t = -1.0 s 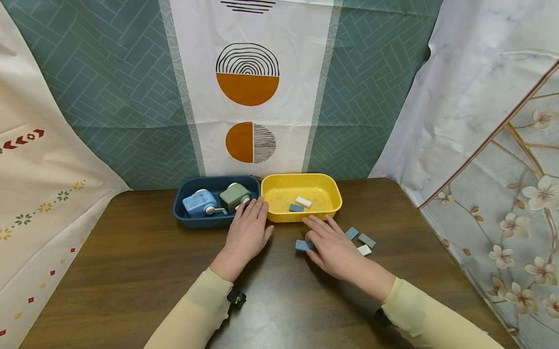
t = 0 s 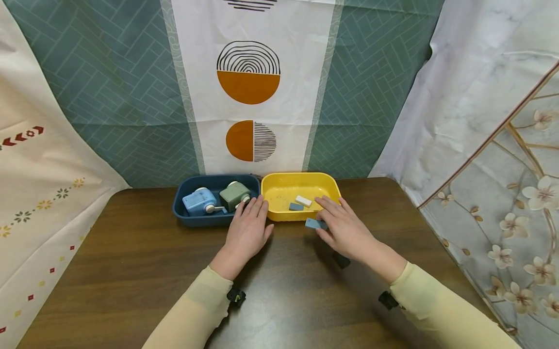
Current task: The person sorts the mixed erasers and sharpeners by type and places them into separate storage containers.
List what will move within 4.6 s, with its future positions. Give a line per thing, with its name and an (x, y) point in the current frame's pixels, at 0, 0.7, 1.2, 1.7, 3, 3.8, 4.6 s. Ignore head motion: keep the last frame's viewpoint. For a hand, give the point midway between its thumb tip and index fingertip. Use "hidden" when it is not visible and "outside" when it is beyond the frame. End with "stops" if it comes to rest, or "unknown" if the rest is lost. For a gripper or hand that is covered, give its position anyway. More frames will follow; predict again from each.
blue eraser: (314, 224) (323, 205) (323, 195) (320, 190) (316, 190) stops
right hand: (316, 228) (326, 208) (326, 199) (323, 193) (318, 192) stops

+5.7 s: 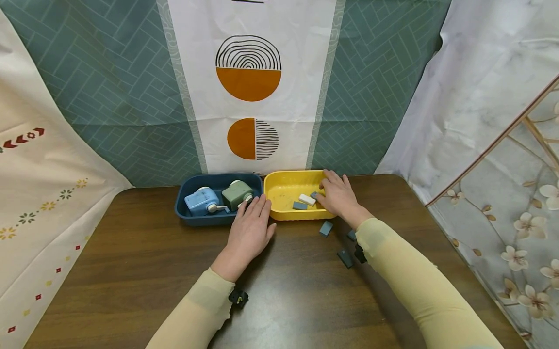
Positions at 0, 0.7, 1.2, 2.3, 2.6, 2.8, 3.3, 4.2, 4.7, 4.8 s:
right hand: (316, 192) (316, 186) (320, 186) (337, 203) (340, 208) (343, 210) (344, 219) (335, 234) stops

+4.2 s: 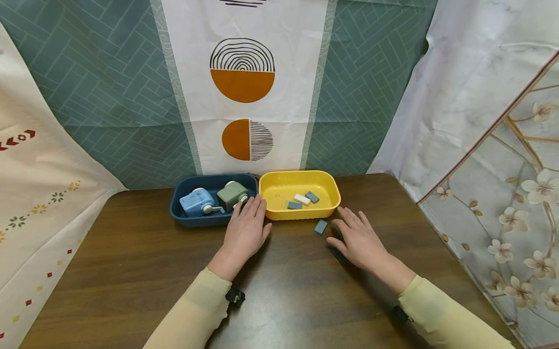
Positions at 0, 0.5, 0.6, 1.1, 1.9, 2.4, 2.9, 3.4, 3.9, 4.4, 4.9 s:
blue eraser: (321, 227) (321, 227) (321, 227) (321, 227) (320, 227) (324, 230) (326, 233) (328, 229) (326, 221) (324, 213) (317, 207)
right hand: (329, 232) (326, 232) (326, 231) (323, 229) (322, 228) (326, 232) (329, 235) (331, 232) (329, 222) (326, 216) (320, 212)

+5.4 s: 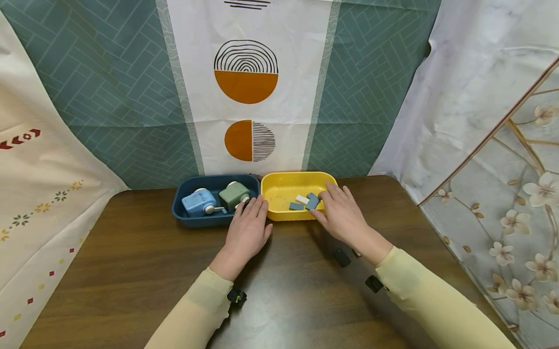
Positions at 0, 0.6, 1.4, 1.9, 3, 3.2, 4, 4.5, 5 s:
blue eraser: (313, 204) (306, 199) (298, 196) (294, 195) (286, 192) (286, 193) (284, 194) (284, 196) (288, 201)
right hand: (314, 208) (308, 203) (299, 198) (295, 197) (286, 194) (286, 193) (284, 195) (284, 195) (289, 193)

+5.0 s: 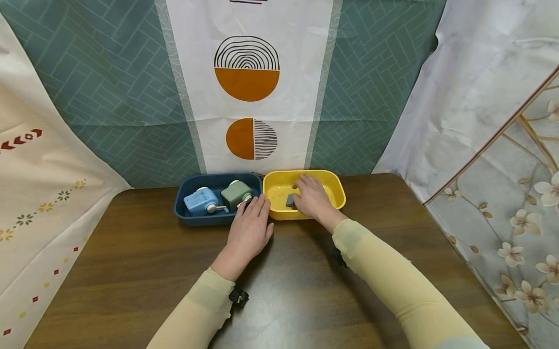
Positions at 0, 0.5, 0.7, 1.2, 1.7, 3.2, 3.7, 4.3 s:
right hand: (292, 192) (294, 196) (292, 194) (290, 189) (296, 187) (329, 205) (337, 209) (346, 215)

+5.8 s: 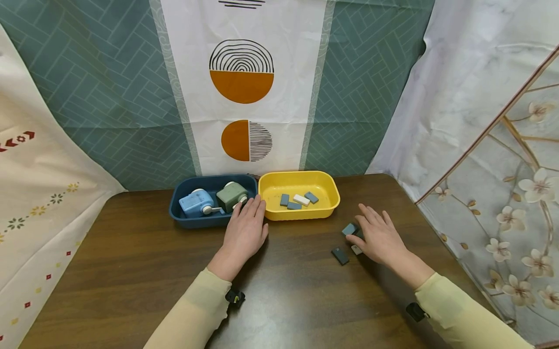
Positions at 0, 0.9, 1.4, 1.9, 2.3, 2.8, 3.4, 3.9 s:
blue eraser: (349, 230) (349, 230) (349, 230) (349, 230) (348, 229) (348, 223) (348, 216) (347, 208)
right hand: (350, 228) (350, 231) (350, 231) (350, 232) (351, 231) (351, 226) (350, 219) (349, 212)

